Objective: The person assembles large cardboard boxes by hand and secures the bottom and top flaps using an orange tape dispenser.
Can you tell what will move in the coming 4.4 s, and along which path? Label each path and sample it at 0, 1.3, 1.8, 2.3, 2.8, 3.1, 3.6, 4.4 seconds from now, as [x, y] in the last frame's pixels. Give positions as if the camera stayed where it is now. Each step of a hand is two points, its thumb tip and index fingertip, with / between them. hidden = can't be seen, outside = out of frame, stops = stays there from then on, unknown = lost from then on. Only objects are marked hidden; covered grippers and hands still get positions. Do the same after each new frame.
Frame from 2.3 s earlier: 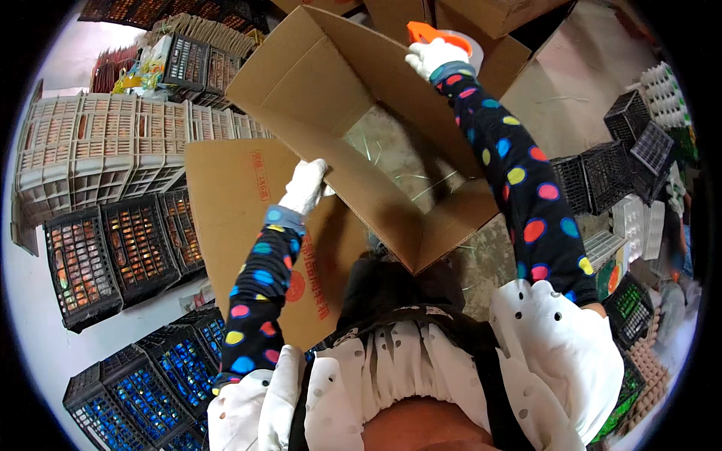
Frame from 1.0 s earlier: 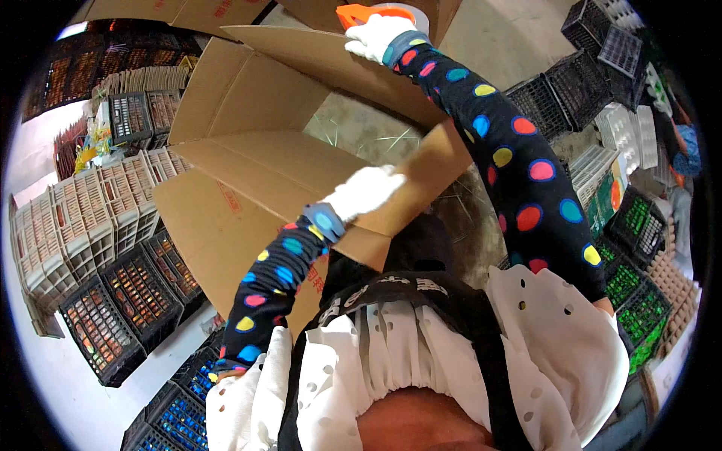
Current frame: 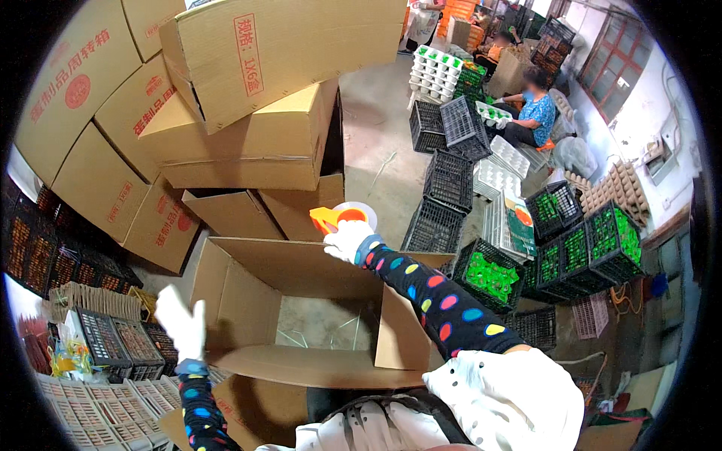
orange tape dispenser: [342, 219] [356, 278] [351, 287] [351, 287] [320, 301] [283, 313] [289, 316] [285, 320]
large cardboard box: [316, 310] [326, 309] [332, 324] [332, 321] [329, 322] [330, 323] [331, 328] [330, 321]
left hand: [207, 308]/[183, 290] [280, 334]/[272, 313] [302, 313]/[292, 297] [252, 295]/[221, 293] [251, 297]/[220, 294] [251, 295]/[222, 291] [258, 309]/[272, 308] [273, 323]/[276, 319]
right hand: [330, 251]/[333, 243] [344, 309]/[338, 299] [343, 315]/[335, 300] [346, 315]/[338, 299] [320, 293]/[320, 279] [284, 310]/[285, 297] [291, 316]/[291, 301] [286, 323]/[285, 308]

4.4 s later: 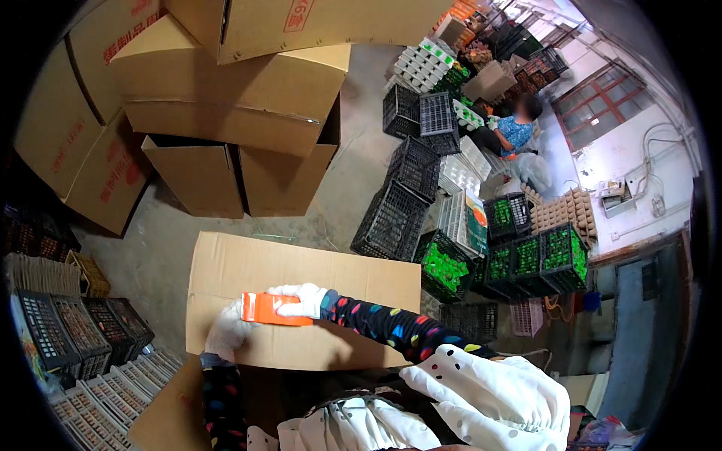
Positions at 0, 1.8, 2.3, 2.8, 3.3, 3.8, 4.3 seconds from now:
orange tape dispenser: [274, 308] [270, 299] [279, 306] [265, 306] [273, 305] [397, 305] [474, 304]
large cardboard box: [302, 302] [302, 302] [315, 309] [301, 304] [312, 304] [306, 305] [327, 310]
left hand: [259, 312]/[259, 305] [177, 277]/[177, 280] [202, 290]/[203, 293] [183, 286]/[180, 280] [237, 294]/[224, 274] [238, 284]/[221, 264] [238, 284]/[223, 262]
right hand: [279, 313]/[271, 292] [270, 300]/[276, 282] [277, 306]/[283, 291] [263, 305]/[269, 289] [271, 306]/[277, 292] [411, 305]/[396, 288] [481, 305]/[473, 289]

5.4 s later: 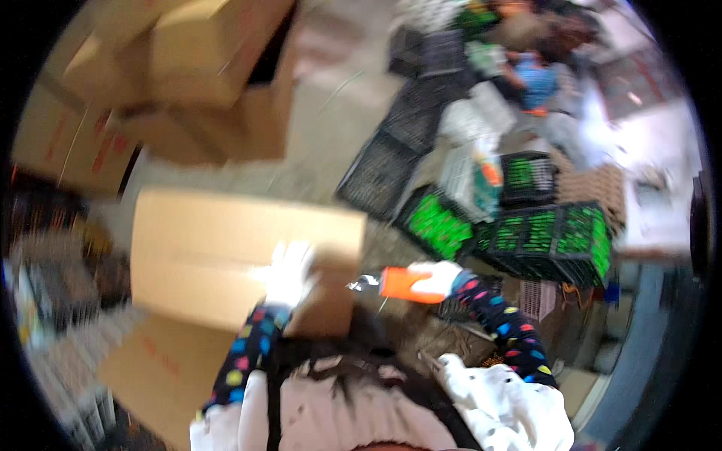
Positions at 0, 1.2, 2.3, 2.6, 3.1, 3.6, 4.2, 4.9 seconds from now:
orange tape dispenser: [410, 284] [368, 265] [370, 284] [394, 304] [456, 327] [482, 318] [456, 307] [425, 293]
large cardboard box: [246, 262] [238, 250] [238, 245] [260, 259] [345, 264] [378, 270] [384, 292] [215, 281]
left hand: [318, 274]/[309, 249] [319, 268]/[312, 246] [143, 223]/[135, 225] [155, 236]/[147, 231] [307, 288]/[291, 243] [322, 295]/[314, 282] [272, 260]/[265, 260] [127, 341]/[112, 325]
right hand: [416, 289]/[413, 270] [363, 270]/[380, 254] [363, 291]/[389, 272] [386, 307]/[407, 299] [454, 328]/[472, 319] [473, 317]/[486, 313] [494, 333]/[485, 326] [425, 296]/[430, 279]

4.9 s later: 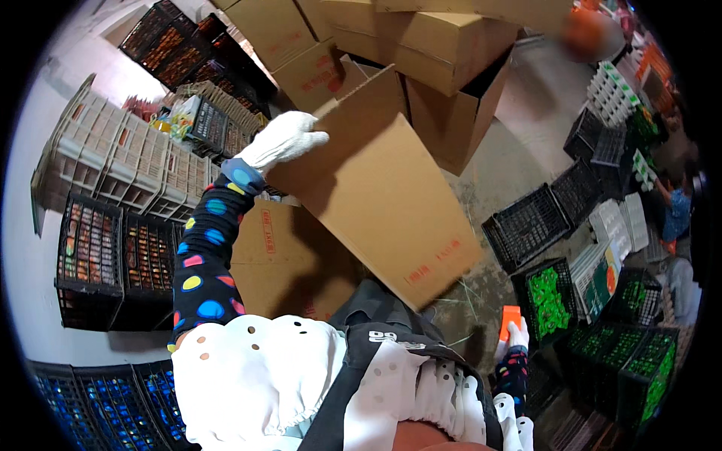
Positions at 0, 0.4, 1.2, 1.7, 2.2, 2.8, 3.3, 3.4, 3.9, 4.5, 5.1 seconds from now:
orange tape dispenser: [510, 325] [491, 296] [465, 285] [462, 278] [457, 278] [459, 279] [500, 286] [506, 283] [486, 288] [452, 234] [526, 208]
large cardboard box: [378, 192] [293, 128] stops
large cardboard box: [288, 259] [288, 259] [288, 259] [269, 276] [269, 276] [306, 232] [342, 222] [347, 213] [377, 202] [426, 204] [437, 204]
left hand: [323, 139]/[313, 131] [263, 147]/[262, 146] [233, 292]/[210, 283] [237, 284]/[218, 271] [234, 284]/[222, 282] [299, 306]/[291, 312] [319, 205]/[305, 202] [333, 168]/[321, 173] [383, 245]/[372, 226] [456, 197]/[441, 189] [410, 266]/[402, 260]
right hand: [510, 325]/[520, 316] [490, 295]/[502, 284] [465, 283]/[472, 275] [462, 277]/[468, 268] [457, 275]/[464, 267] [459, 278]/[470, 266] [501, 286]/[509, 268] [506, 283]/[514, 266] [488, 284]/[487, 273] [437, 236]/[449, 230] [507, 224]/[511, 213]

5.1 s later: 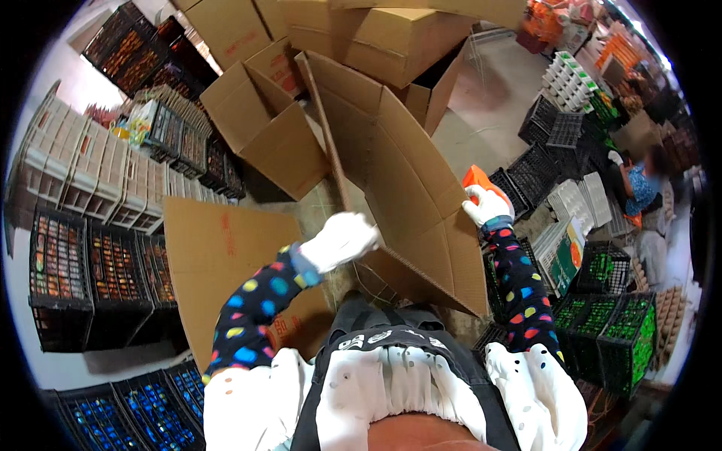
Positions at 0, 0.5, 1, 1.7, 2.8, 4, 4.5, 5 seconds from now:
orange tape dispenser: [483, 187] [482, 161] [499, 161] [490, 159] [487, 154] [485, 156] [489, 161] [491, 160]
large cardboard box: [395, 192] [403, 183] [404, 187] [373, 148] [397, 181] [408, 205] [400, 193] [399, 195]
left hand: [373, 249]/[364, 243] [398, 285]/[386, 282] [492, 142]/[454, 31] [361, 58]/[327, 4] [360, 216]/[362, 207] [442, 290]/[443, 273] [423, 254]/[418, 239] [352, 188]/[349, 166]
right hand: [465, 204]/[469, 193] [461, 176]/[460, 168] [473, 173]/[475, 165] [470, 184]/[474, 180] [465, 167]/[468, 161] [460, 169]/[461, 163] [463, 172]/[467, 169] [465, 172]/[470, 169]

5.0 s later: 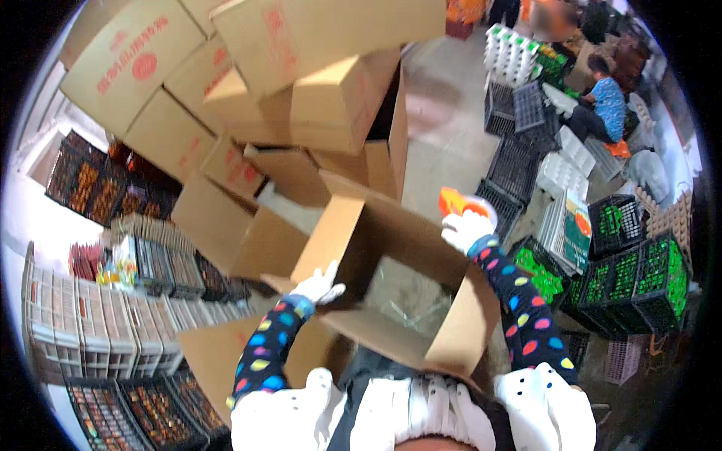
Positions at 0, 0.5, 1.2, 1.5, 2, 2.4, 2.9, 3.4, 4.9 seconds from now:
orange tape dispenser: [467, 207] [453, 269] [447, 267] [400, 265] [372, 270] [376, 268] [378, 168] [362, 177] [378, 274]
large cardboard box: [389, 282] [400, 290] [391, 285] [384, 283] [372, 282] [382, 273] [366, 270] [369, 271] [376, 281]
left hand: [342, 289]/[331, 265] [345, 286]/[342, 273] [366, 268]/[355, 249] [365, 268]/[354, 249] [349, 263]/[348, 249] [333, 221]/[318, 213] [338, 230]/[328, 220] [336, 231]/[331, 222] [352, 256]/[368, 260]
right hand: [445, 234]/[449, 225] [437, 294]/[435, 283] [433, 293]/[432, 278] [407, 274]/[407, 252] [377, 270]/[380, 256] [382, 263]/[385, 254] [392, 157]/[385, 159] [365, 170]/[365, 169] [386, 274]/[386, 263]

